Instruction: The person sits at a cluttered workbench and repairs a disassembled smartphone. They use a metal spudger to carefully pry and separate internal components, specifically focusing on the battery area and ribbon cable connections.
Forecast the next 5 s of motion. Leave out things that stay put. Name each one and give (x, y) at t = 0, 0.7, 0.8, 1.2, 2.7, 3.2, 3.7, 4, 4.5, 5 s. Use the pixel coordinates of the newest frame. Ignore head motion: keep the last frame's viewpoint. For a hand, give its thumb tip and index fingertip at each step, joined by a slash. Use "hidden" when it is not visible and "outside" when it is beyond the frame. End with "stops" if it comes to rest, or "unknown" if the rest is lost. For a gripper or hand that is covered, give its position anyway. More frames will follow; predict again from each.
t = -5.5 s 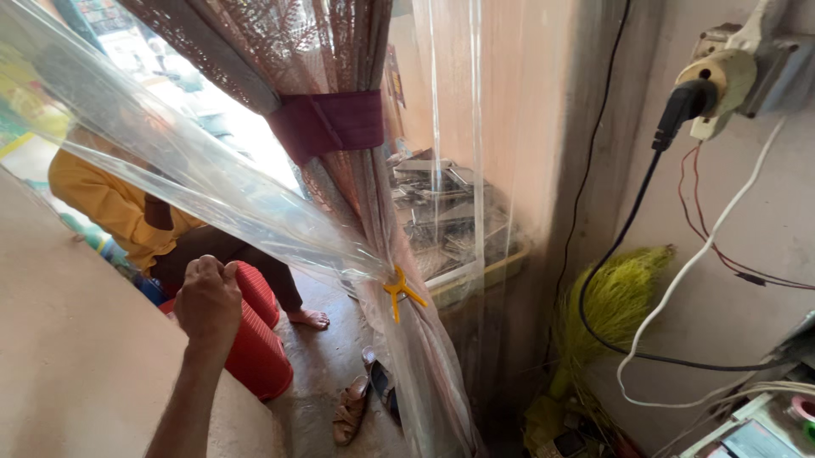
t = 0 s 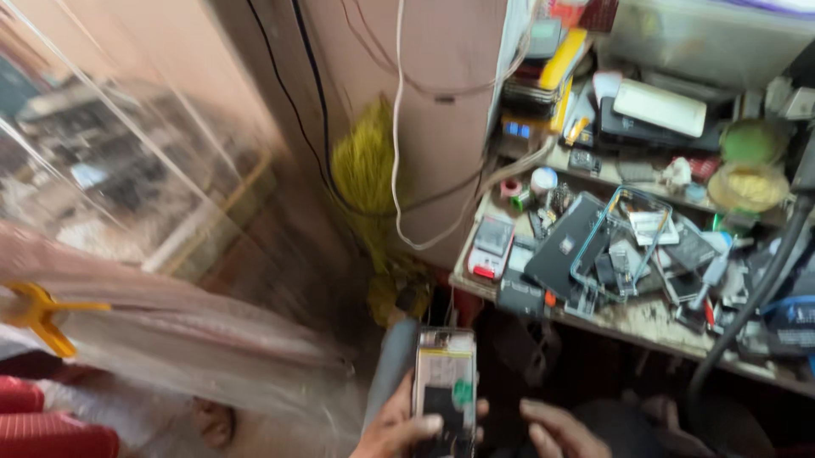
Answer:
disassembled smartphone: (444, 397) (473, 432) (475, 432) (473, 427) (487, 394) (492, 391) (494, 394) (495, 392) (501, 392) (508, 394)
left hand: (438, 422)/(450, 360) (466, 453)/(470, 389) (468, 452)/(473, 389) outside/(455, 377) (513, 445)/(461, 362) (516, 445)/(459, 357) (517, 449)/(463, 358) (518, 449)/(465, 358) (519, 447)/(464, 359) (518, 447)/(472, 359)

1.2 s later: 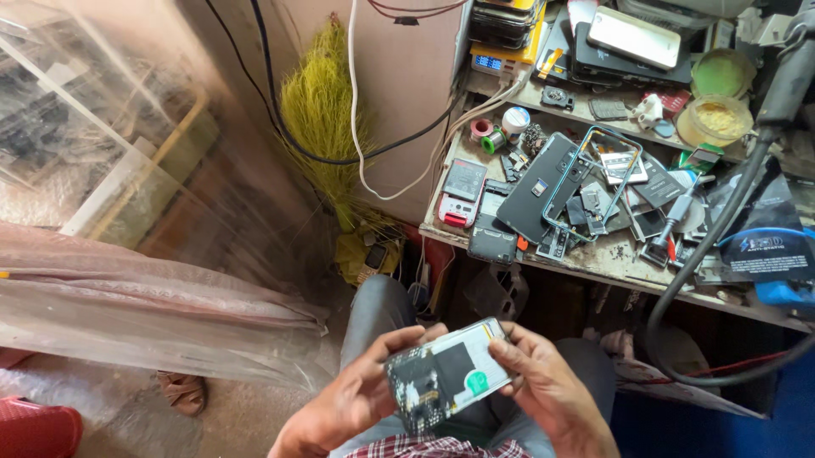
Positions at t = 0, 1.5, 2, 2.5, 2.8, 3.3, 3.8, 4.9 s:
disassembled smartphone: (448, 375) (463, 340) (468, 337) (471, 340) (471, 339) (478, 338) stops
left hand: (409, 415)/(429, 327) (490, 388)/(436, 311) (493, 388)/(434, 306) (493, 392)/(438, 306) (494, 392)/(440, 307) (496, 390)/(439, 308) (494, 390)/(448, 307) (479, 400)/(448, 308)
right hand: (491, 340)/(477, 333) (490, 363)/(479, 362) (497, 362)/(483, 361) (501, 364)/(485, 360) (503, 365)/(486, 359) (507, 368)/(489, 362) (500, 336)/(489, 329) (497, 347)/(488, 323)

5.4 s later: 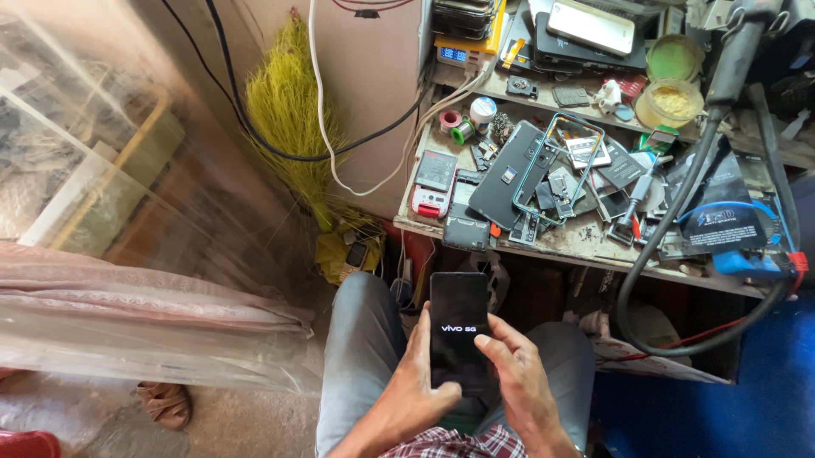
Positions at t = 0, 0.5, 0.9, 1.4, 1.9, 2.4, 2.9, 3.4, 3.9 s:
disassembled smartphone: (458, 333) (424, 336) (412, 322) (416, 319) (414, 321) (459, 379) (460, 377) stops
left hand: (458, 384)/(419, 302) (399, 311)/(456, 308) (383, 293)/(437, 286) (385, 290)/(442, 283) (397, 338)/(417, 292) (467, 358)/(474, 337) (471, 358)/(471, 334) (468, 361)/(463, 327) (467, 364)/(461, 323)
right hand: (479, 338)/(465, 316) (472, 344)/(466, 331) (458, 363)/(460, 353) (454, 373)/(456, 359) (470, 345)/(466, 320) (487, 329)/(487, 327) (473, 347)/(479, 332) stops

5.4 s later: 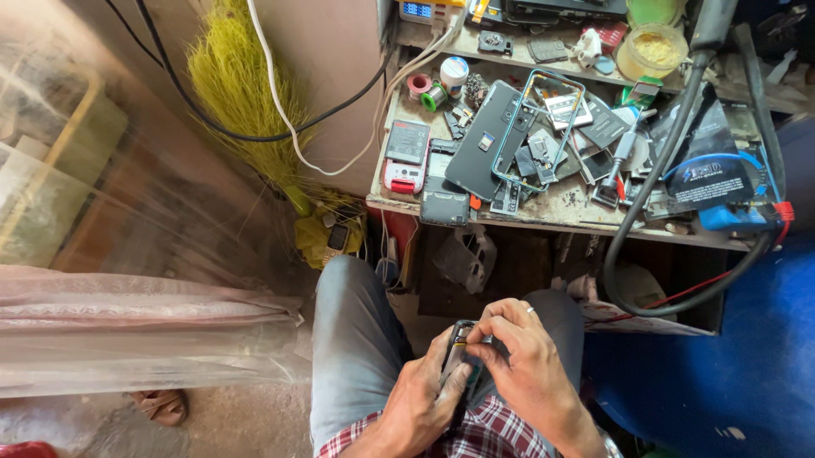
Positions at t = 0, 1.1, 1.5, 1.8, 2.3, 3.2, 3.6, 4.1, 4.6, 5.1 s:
disassembled smartphone: (458, 375) (455, 373) (460, 375) (456, 379) (451, 386) (459, 383) (457, 384) (452, 382) (441, 377) (431, 369)
left hand: (466, 369)/(460, 322) (457, 365)/(454, 316) (467, 369)/(460, 317) (461, 356)/(461, 334) (442, 332)/(449, 350) (451, 351)/(456, 347) (450, 350)/(452, 351) (441, 340)/(444, 346) (427, 347)/(434, 338) (417, 348)/(423, 337)
right hand: (471, 348)/(480, 336) (460, 347)/(465, 332) (470, 353)/(477, 339) (467, 348)/(474, 326) (459, 354)/(462, 338) (470, 360)/(470, 344) (467, 358)/(467, 344) (462, 363)/(470, 350) (616, 182)/(623, 175) (579, 191)/(592, 165)

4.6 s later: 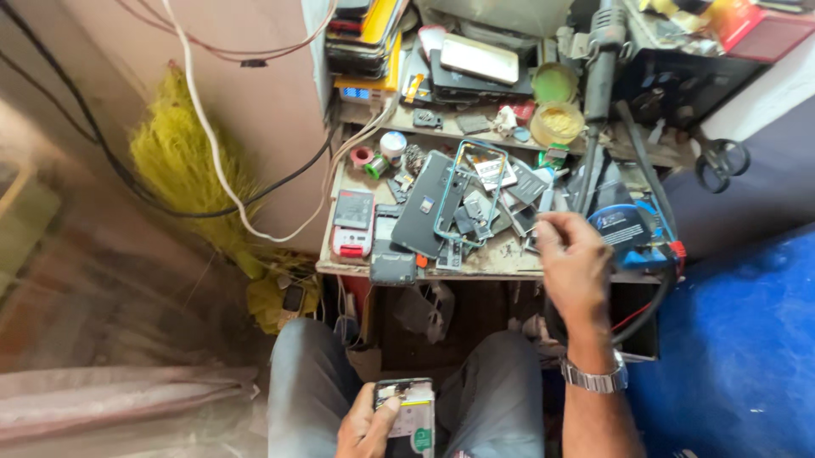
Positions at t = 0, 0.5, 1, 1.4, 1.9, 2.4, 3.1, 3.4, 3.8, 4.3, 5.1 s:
disassembled smartphone: (407, 430) (399, 422) (404, 416) (425, 419) (430, 433) (435, 433) (439, 437) (436, 437) (438, 436) (441, 436) (434, 439)
metal spudger: hidden (510, 219) (556, 228) (532, 299) (522, 351) (507, 347) (491, 331) (493, 338) (499, 340) (496, 336) (511, 353)
left hand: (391, 400)/(397, 389) (383, 401)/(388, 388) (389, 392)/(394, 380) (417, 387)/(417, 371) (432, 388)/(432, 371) (436, 393)/(432, 369) (438, 400)/(437, 372) (436, 398)/(433, 370) (437, 398)/(434, 370) (440, 400)/(439, 371) (435, 398)/(432, 374)
right hand: (541, 225)/(546, 217) (513, 233)/(520, 210) (587, 255)/(588, 233) (541, 358)/(526, 344) (465, 372)/(460, 365) (456, 383)/(455, 376) (459, 375)/(453, 372) (458, 377)/(453, 373) (458, 382)/(456, 377) (460, 378)/(456, 373) (457, 389)/(460, 381)

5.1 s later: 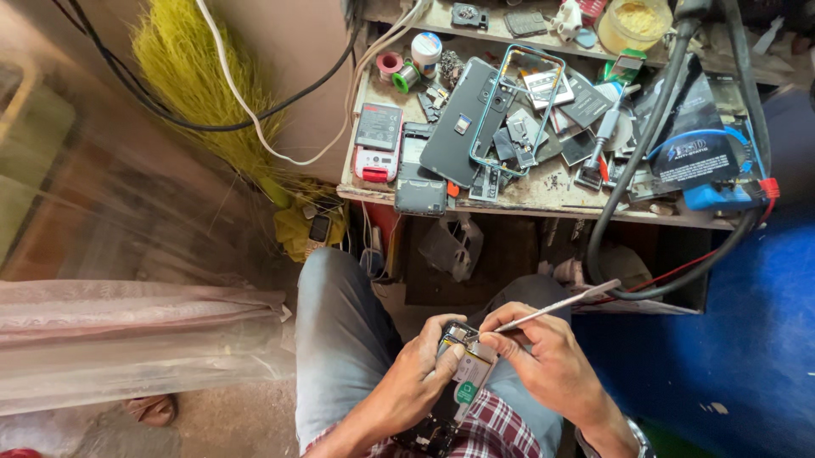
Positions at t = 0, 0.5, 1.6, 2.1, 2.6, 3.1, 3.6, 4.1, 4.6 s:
metal spudger: (548, 309) (540, 294) (532, 301) (535, 288) (534, 371) (533, 369) (535, 370) (535, 370) (516, 364)
left hand: (459, 347)/(458, 323) (462, 352)/(461, 324) (463, 349)/(459, 331) (457, 337)/(466, 324) (457, 333)/(459, 311) (428, 321)/(431, 323) (437, 336)/(441, 315) (442, 339)/(438, 323) (449, 336)/(454, 327)
right hand: (483, 340)/(488, 333) (489, 334)/(487, 331) (481, 331)/(478, 325) (492, 316)/(484, 310) (485, 349)/(478, 328) (484, 347)/(477, 329) (484, 349)/(477, 329) (484, 348)/(477, 330) (480, 347)/(484, 329)

